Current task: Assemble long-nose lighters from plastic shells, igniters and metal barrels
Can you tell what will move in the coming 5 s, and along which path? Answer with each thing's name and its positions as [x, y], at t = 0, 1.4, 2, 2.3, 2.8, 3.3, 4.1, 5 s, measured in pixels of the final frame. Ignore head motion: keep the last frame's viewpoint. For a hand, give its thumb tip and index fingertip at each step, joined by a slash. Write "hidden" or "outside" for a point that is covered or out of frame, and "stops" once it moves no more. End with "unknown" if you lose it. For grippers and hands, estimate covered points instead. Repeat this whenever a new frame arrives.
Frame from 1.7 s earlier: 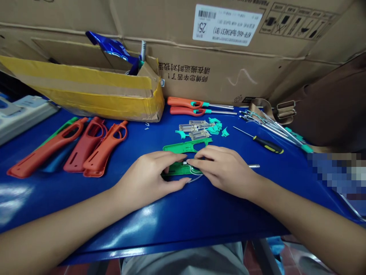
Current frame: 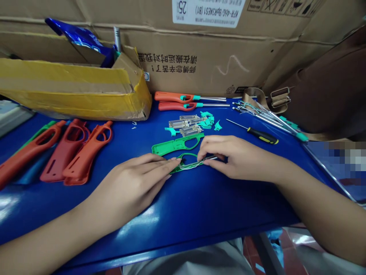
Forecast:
green lighter shell half with igniter: [181, 164] [177, 174] [177, 174] [177, 172] [176, 171] [176, 171] [176, 171] [174, 178]
metal barrel with wires and tube: [210, 158] [238, 154] [238, 154] [240, 156] [239, 154] [241, 157] [245, 161] hidden
left hand: [169, 178]/[181, 163] [171, 183]/[182, 176] [172, 182]/[181, 177] [173, 180]/[181, 176] [176, 176]/[179, 175] [177, 173]/[179, 174] [179, 173]/[178, 175] [180, 180]/[178, 173]
right hand: [207, 162]/[200, 164] [198, 176]/[190, 177] [192, 174]/[188, 177] [195, 176]/[191, 180] [190, 175]/[189, 175] [190, 170]/[192, 174] [191, 170]/[192, 174] [189, 175]/[191, 179]

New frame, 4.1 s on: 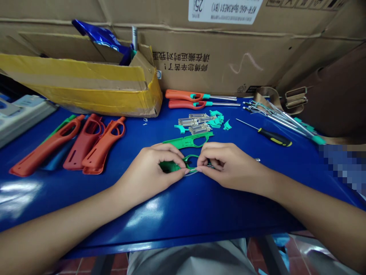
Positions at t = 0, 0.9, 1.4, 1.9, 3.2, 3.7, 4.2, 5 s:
green lighter shell half with igniter: [185, 167] [183, 173] [184, 175] [184, 176] [184, 173] stops
metal barrel with wires and tube: [257, 160] hidden hidden [214, 172] hidden [248, 149] [250, 150] hidden
left hand: [188, 169]/[188, 171] [188, 176]/[187, 169] [188, 179]/[188, 170] [188, 181]/[188, 173] [186, 176]/[188, 169] [186, 175]/[189, 168] [186, 174]/[188, 169] [190, 176]/[189, 170]
right hand: [200, 167]/[200, 170] [198, 171]/[200, 175] [202, 173]/[200, 177] [207, 179]/[200, 179] [207, 176]/[207, 179] [207, 167]/[205, 169] [208, 168]/[207, 171] [200, 172]/[209, 170]

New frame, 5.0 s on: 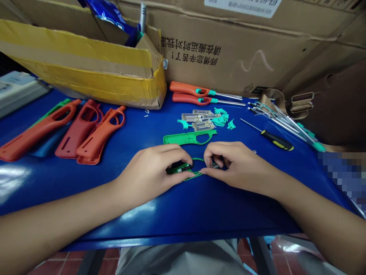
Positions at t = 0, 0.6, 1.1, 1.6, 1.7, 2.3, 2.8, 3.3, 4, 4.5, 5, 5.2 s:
green lighter shell half with igniter: [185, 170] [184, 168] [186, 164] [193, 163] [193, 163] [193, 160] [190, 160] [191, 161] [192, 160] [189, 161] [188, 163] [188, 164]
metal barrel with wires and tube: hidden hidden [236, 161] [236, 161] [236, 161] [236, 161] [236, 161] [236, 161] [236, 161] [236, 161] [226, 162] [234, 159]
teal plastic trigger: [232, 125] [232, 125] [231, 124] [230, 130] [229, 132] [223, 144] [204, 153] [202, 155] [211, 146] [208, 153] [202, 158] [200, 159]
left hand: [191, 174]/[191, 167] [192, 177]/[194, 162] [184, 170]/[189, 163] [182, 170]/[196, 167] [182, 170]/[196, 167] [184, 167]/[197, 163] [186, 163]/[190, 165] [188, 165]/[190, 167] [188, 172]/[191, 174] [185, 167]/[194, 158] [186, 168]/[196, 161] [186, 168]/[195, 161]
right hand: [202, 170]/[211, 169] [205, 166]/[213, 166] [232, 127]/[228, 124] [228, 132]/[231, 128] [225, 135]/[230, 132] [215, 131]/[212, 147] [206, 153]/[201, 146] [202, 159]/[198, 154] [215, 146]/[217, 142] [219, 155]/[219, 159] [211, 159]/[211, 164] [209, 161]/[210, 166]

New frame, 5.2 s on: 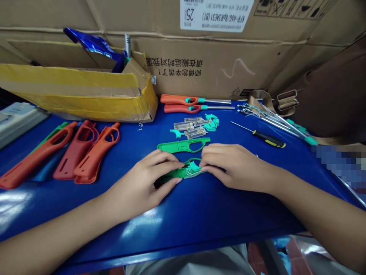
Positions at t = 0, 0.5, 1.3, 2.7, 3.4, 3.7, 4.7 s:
green lighter shell half with igniter: [182, 173] [179, 175] [175, 176] [182, 172] [180, 172] [181, 171] [182, 168]
metal barrel with wires and tube: [228, 163] [250, 154] [246, 151] [251, 154] [222, 163] stops
left hand: [180, 177]/[188, 169] [179, 179]/[187, 169] [178, 180]/[186, 170] [180, 182]/[185, 172] [180, 180]/[182, 172] [180, 180]/[181, 172] [179, 177]/[184, 168]
right hand: [202, 167]/[204, 173] [201, 169]/[203, 177] [203, 169]/[201, 177] [202, 173]/[202, 174] [198, 197]/[189, 167] [199, 182]/[189, 169] [209, 140]/[202, 138]

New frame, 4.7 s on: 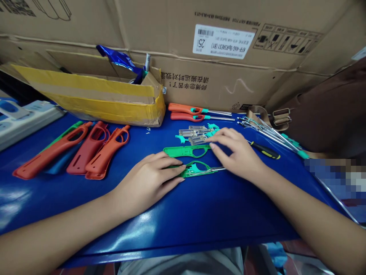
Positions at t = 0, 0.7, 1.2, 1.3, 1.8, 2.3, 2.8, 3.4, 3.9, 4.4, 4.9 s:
green lighter shell half with igniter: [186, 170] [187, 172] [187, 170] [187, 170] [198, 174] [190, 171] stops
metal barrel with wires and tube: [221, 169] [221, 169] [221, 169] [221, 169] [221, 169] [257, 164] [250, 165] [255, 166] stops
clear plastic fuel tank: [200, 140] [199, 140] [202, 146] [203, 143] [186, 174] [178, 163] [183, 167] [182, 169] stops
left hand: [183, 179]/[188, 171] [182, 177]/[186, 169] [181, 178]/[184, 167] [182, 178]/[186, 166] [187, 180]/[197, 170] [186, 169]/[190, 162] [187, 169]/[193, 165] [187, 174]/[195, 166] [187, 172]/[195, 169] [187, 173]/[194, 170] [188, 173]/[196, 174]
right hand: [211, 147]/[205, 145] [214, 145]/[208, 144] [210, 148]/[211, 147] [212, 144]/[213, 144] [196, 173]/[194, 172] [203, 175]/[201, 172] [203, 175]/[201, 176] [200, 170]/[199, 173] [202, 170]/[198, 174] stops

